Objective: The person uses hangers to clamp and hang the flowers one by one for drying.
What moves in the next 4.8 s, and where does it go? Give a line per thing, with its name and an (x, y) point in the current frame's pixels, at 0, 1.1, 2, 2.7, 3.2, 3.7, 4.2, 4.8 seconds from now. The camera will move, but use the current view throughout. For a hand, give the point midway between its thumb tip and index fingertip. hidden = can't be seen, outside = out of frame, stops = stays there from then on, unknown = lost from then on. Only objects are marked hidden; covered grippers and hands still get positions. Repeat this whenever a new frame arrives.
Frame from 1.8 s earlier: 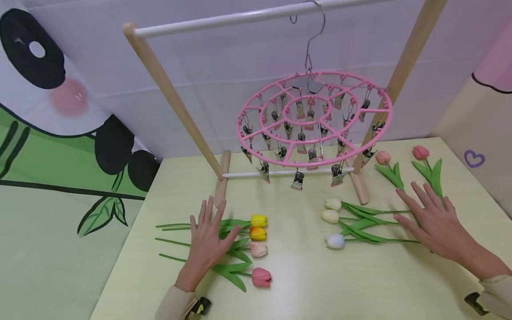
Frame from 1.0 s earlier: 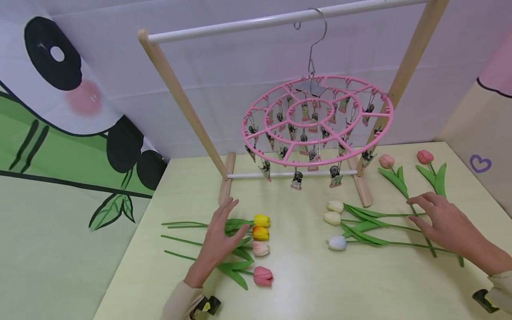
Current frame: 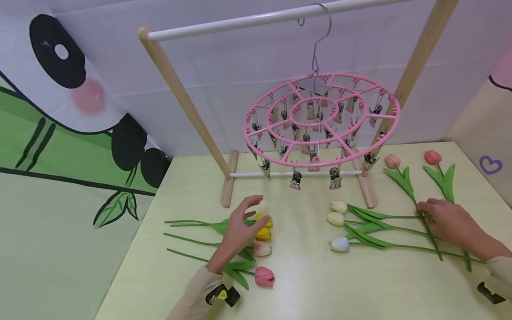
cream artificial tulip: (376, 214) (378, 205) (377, 196) (365, 202) (359, 209) (354, 213) (351, 216) (351, 217)
left hand: (260, 206) (282, 202) (294, 197) (305, 191) (309, 187) (316, 187) (330, 193) (348, 197)
right hand: (414, 216) (423, 201) (426, 184) (411, 180) (402, 178) (389, 180) (378, 185) (364, 193)

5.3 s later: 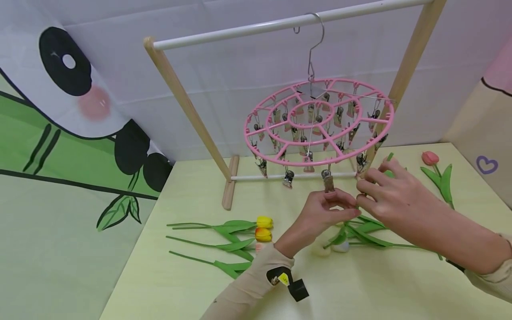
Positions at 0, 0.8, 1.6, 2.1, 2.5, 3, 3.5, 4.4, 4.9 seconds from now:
cream artificial tulip: (346, 227) (352, 234) (349, 215) (329, 209) (318, 201) (309, 196) (303, 191) (296, 187) (297, 186)
left hand: (350, 208) (351, 217) (340, 218) (323, 211) (312, 203) (302, 196) (296, 188) (288, 181) (288, 179)
right hand: (359, 200) (357, 202) (369, 183) (357, 183) (345, 180) (331, 174) (330, 177) (338, 177) (340, 177)

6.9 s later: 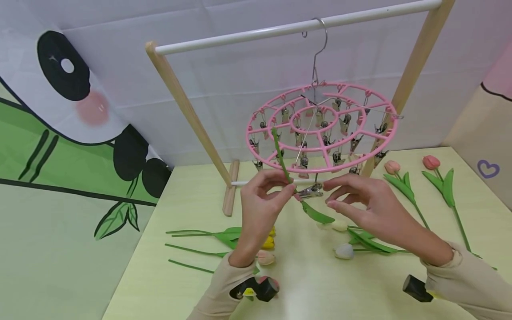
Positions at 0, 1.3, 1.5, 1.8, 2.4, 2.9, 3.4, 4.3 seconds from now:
cream artificial tulip: (294, 190) (269, 187) (267, 184) (262, 173) stops
left hand: (284, 181) (252, 174) (245, 172) (238, 174) (265, 176) (271, 179) (271, 177) (276, 180)
right hand: (319, 196) (354, 198) (360, 198) (368, 198) (379, 200) (389, 208) (395, 215) (402, 228)

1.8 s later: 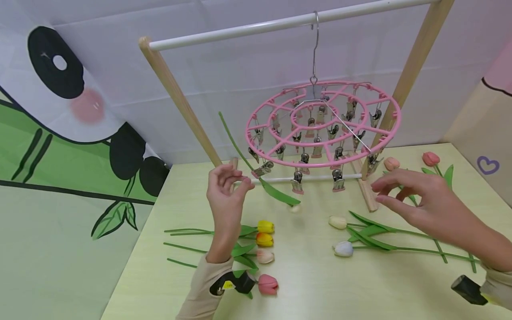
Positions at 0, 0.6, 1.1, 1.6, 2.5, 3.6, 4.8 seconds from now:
left hand: (236, 173) (263, 174) (269, 178) (270, 176) (274, 178) (281, 183) (281, 184)
right hand: (367, 196) (379, 199) (388, 206) (394, 213) (402, 226) (418, 241) (429, 238)

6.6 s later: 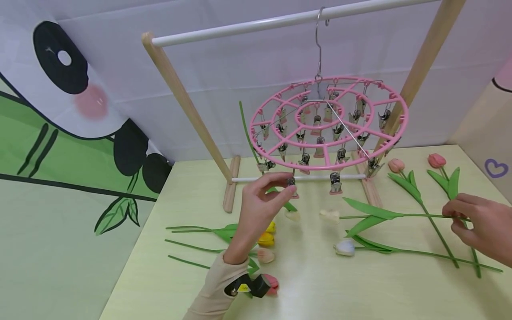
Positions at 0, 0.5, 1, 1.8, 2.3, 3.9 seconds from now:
cream artificial tulip: (388, 214) (383, 217) (378, 223) (367, 232) (361, 240) (350, 231)
left hand: (286, 183) (288, 183) (288, 183) (293, 185) (293, 185) (321, 210)
right hand: (441, 219) (433, 209) (428, 207) (411, 201) (403, 206) (366, 192)

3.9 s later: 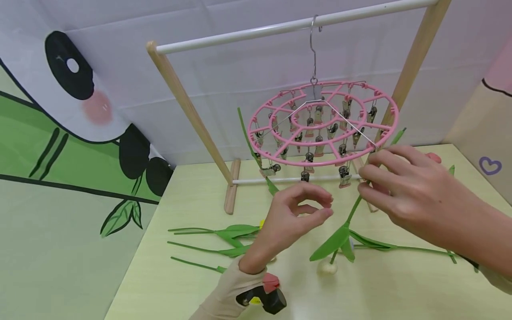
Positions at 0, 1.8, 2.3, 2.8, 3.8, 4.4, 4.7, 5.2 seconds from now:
cream artificial tulip: (349, 221) (302, 206) (295, 204) (291, 201) (282, 193) (279, 190) stops
left hand: (322, 204) (296, 200) (289, 199) (284, 194) (276, 183) (273, 178) (272, 176) (271, 174)

